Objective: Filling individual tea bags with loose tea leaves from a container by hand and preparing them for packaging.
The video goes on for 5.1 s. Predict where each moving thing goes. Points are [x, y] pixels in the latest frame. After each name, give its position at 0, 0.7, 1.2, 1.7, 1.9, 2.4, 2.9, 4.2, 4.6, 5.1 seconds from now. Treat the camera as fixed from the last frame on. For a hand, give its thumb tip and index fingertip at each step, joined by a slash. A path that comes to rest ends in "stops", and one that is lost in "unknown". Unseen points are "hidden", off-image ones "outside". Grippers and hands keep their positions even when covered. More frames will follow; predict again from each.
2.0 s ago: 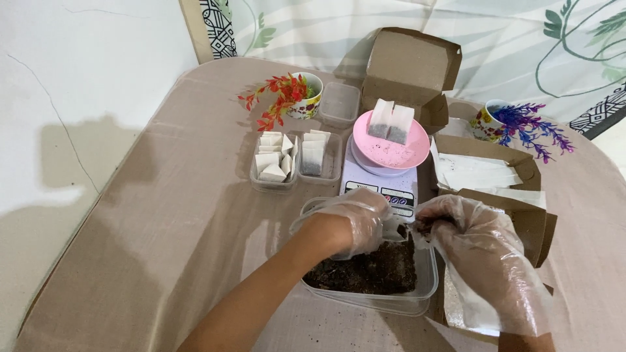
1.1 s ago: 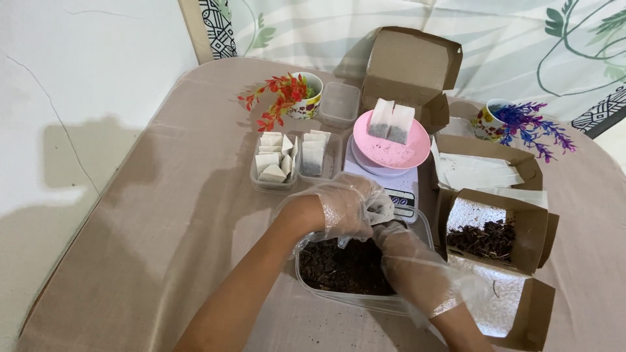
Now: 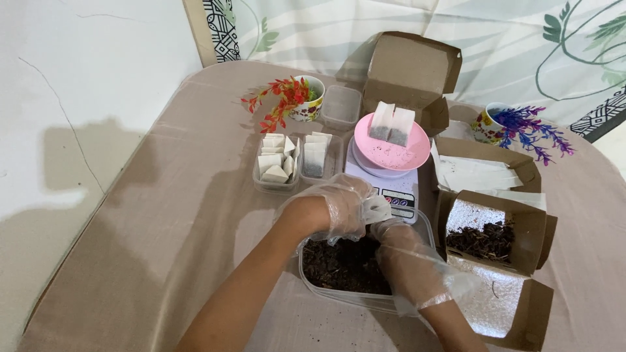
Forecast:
white paper tea bag: [376, 209] [383, 221] [396, 232] [396, 233] [396, 231] [394, 220] [398, 215] [397, 224] [395, 214] [395, 211]
left hand: [345, 223]/[352, 215] [354, 229]/[361, 231] [366, 241]/[372, 242] [367, 240]/[372, 243] [371, 240]/[373, 242] [374, 240]/[374, 222] [380, 239]/[379, 224] [386, 234]/[383, 212] [384, 209]/[379, 200] [383, 211]/[373, 202]
right hand: [387, 246]/[381, 238] [413, 235]/[403, 229] [411, 229]/[402, 225] [417, 232]/[402, 226] [414, 228]/[407, 228] [420, 247]/[412, 239] [412, 221]/[407, 233] [399, 219]/[392, 221] [406, 239]/[402, 237] [398, 235]/[395, 234]

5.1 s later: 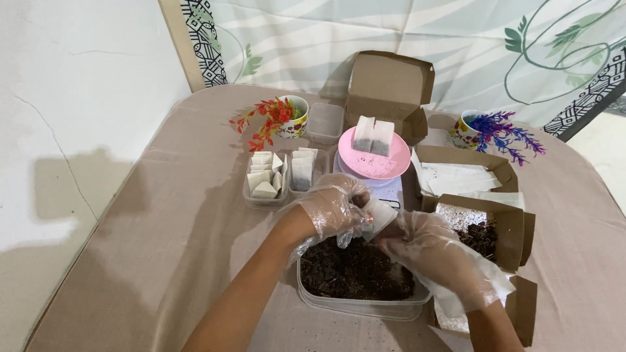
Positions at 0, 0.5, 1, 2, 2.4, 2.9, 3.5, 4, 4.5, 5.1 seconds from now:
white paper tea bag: [379, 217] [383, 211] [392, 209] [378, 200] [383, 202] [382, 201] [402, 195] [404, 191] [403, 193] [397, 220]
left hand: [367, 217]/[358, 210] [371, 211]/[370, 202] [386, 220]/[370, 213] [367, 211]/[360, 209] [371, 215]/[363, 213] [375, 216]/[362, 212] [377, 220]/[383, 201] [386, 207]/[379, 197] [393, 216]/[383, 210] [381, 221]/[377, 217]
right hand: [383, 240]/[380, 239] [376, 227]/[370, 223] [369, 218]/[374, 211] [404, 216]/[402, 211] [399, 208]/[400, 210] [397, 202]/[401, 214] [387, 217]/[387, 192] [390, 215]/[388, 194] [404, 210]/[401, 193] [410, 211]/[407, 218]

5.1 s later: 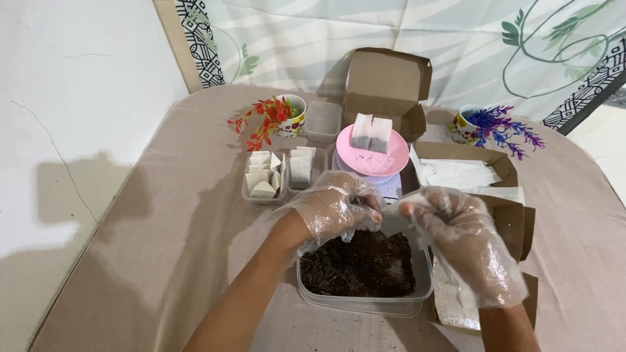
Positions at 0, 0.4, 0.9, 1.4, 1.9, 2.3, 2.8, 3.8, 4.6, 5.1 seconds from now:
white paper tea bag: [396, 217] [400, 219] [393, 220] [389, 210] [386, 147] stops
white paper tea bag: [362, 131] [362, 131] [362, 131] [362, 131] [362, 131] [362, 131] [361, 134] [392, 175] [396, 195] [398, 203]
left hand: [380, 218]/[376, 215] [366, 197]/[367, 198] [379, 219]/[374, 204] [387, 232]/[383, 226] [356, 202]/[359, 201] [349, 199]/[352, 198] [345, 197]/[350, 197] [385, 177]/[383, 186] [392, 182]/[387, 183] [391, 187]/[391, 178]
right hand: [409, 208]/[406, 215] [403, 224]/[400, 224] [391, 220]/[391, 225] [404, 210]/[398, 207] [391, 141]/[391, 137] [400, 126]/[403, 124] [360, 124]/[375, 118] [411, 173]/[411, 162] [413, 186]/[417, 187] [417, 189]/[408, 180]

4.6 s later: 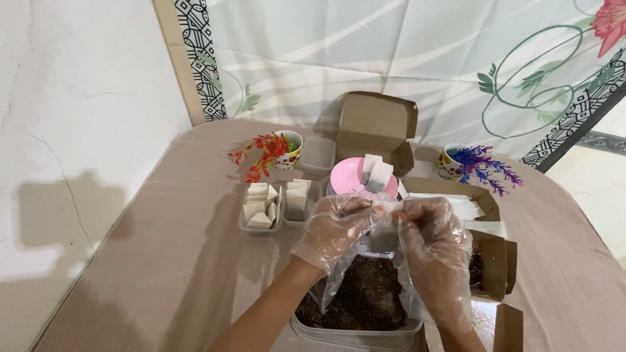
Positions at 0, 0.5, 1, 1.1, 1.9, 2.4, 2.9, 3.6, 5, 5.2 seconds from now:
left hand: [380, 214]/[376, 216] [380, 219]/[381, 211] [387, 222]/[384, 211] [388, 222]/[385, 212] [363, 210]/[382, 209] [364, 219]/[382, 208] [388, 224]/[381, 220] [379, 232]/[382, 217] [396, 236]/[388, 233] [398, 237]/[382, 248]
right hand: [400, 219]/[403, 220] [402, 223]/[394, 213] [390, 223]/[387, 211] [391, 221]/[388, 211] [401, 223]/[399, 214] [400, 222]/[397, 214] [396, 225]/[389, 218] [392, 231]/[386, 220] [398, 226]/[393, 226] [394, 227]/[394, 227]

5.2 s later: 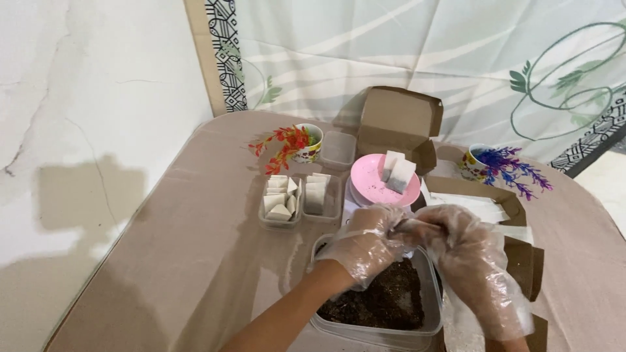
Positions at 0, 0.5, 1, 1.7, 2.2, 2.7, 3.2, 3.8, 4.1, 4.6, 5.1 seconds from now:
white paper tea bag: [406, 230] [390, 246] hidden hidden hidden hidden [317, 197] stops
white paper tea bag: [391, 164] [391, 164] [391, 164] [393, 165] [394, 165] [391, 145] [387, 175] [408, 202] [409, 210] [403, 222] [404, 225]
left hand: [424, 235]/[405, 246] [351, 202]/[355, 203] [334, 168]/[335, 162] [340, 171]/[340, 167] [343, 178]/[344, 175] [345, 178]/[348, 173] [375, 200]/[366, 169] [394, 207]/[395, 208] [407, 215]/[396, 220] [405, 208]/[402, 208] [395, 217]/[401, 209]
right hand: [418, 226]/[419, 225] [396, 238]/[393, 240] [349, 188]/[348, 190] [361, 168]/[359, 167] [395, 158]/[407, 152] [396, 140]/[398, 140] [395, 170]/[391, 162] [408, 223]/[401, 210] [420, 214]/[416, 211] [419, 216]/[419, 214] [420, 214]/[416, 201]

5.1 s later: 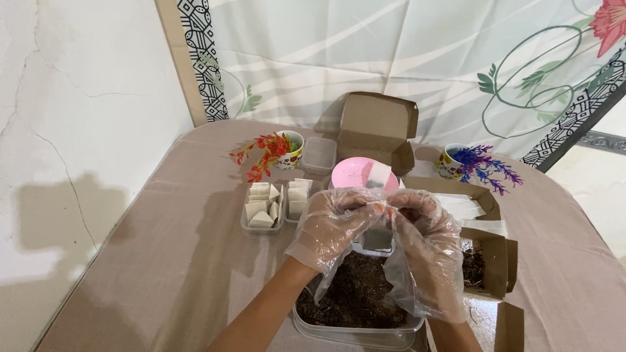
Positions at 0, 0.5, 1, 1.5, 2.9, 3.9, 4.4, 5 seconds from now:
white paper tea bag: [379, 227] [383, 224] [384, 226] [379, 228] [374, 221] [373, 217] [331, 197] hidden
left hand: [371, 219]/[377, 211] [382, 207]/[382, 197] [372, 209]/[384, 200] [384, 221]/[381, 207] [382, 230]/[379, 210] [372, 222]/[367, 220] [317, 190]/[315, 188] [304, 177]/[307, 176]
right hand: [393, 215]/[389, 202] [395, 209]/[392, 203] [403, 214]/[401, 210] [399, 217]/[389, 206] [387, 219]/[384, 209] [383, 213]/[388, 209] [337, 193]/[339, 194] [306, 208]/[313, 209]

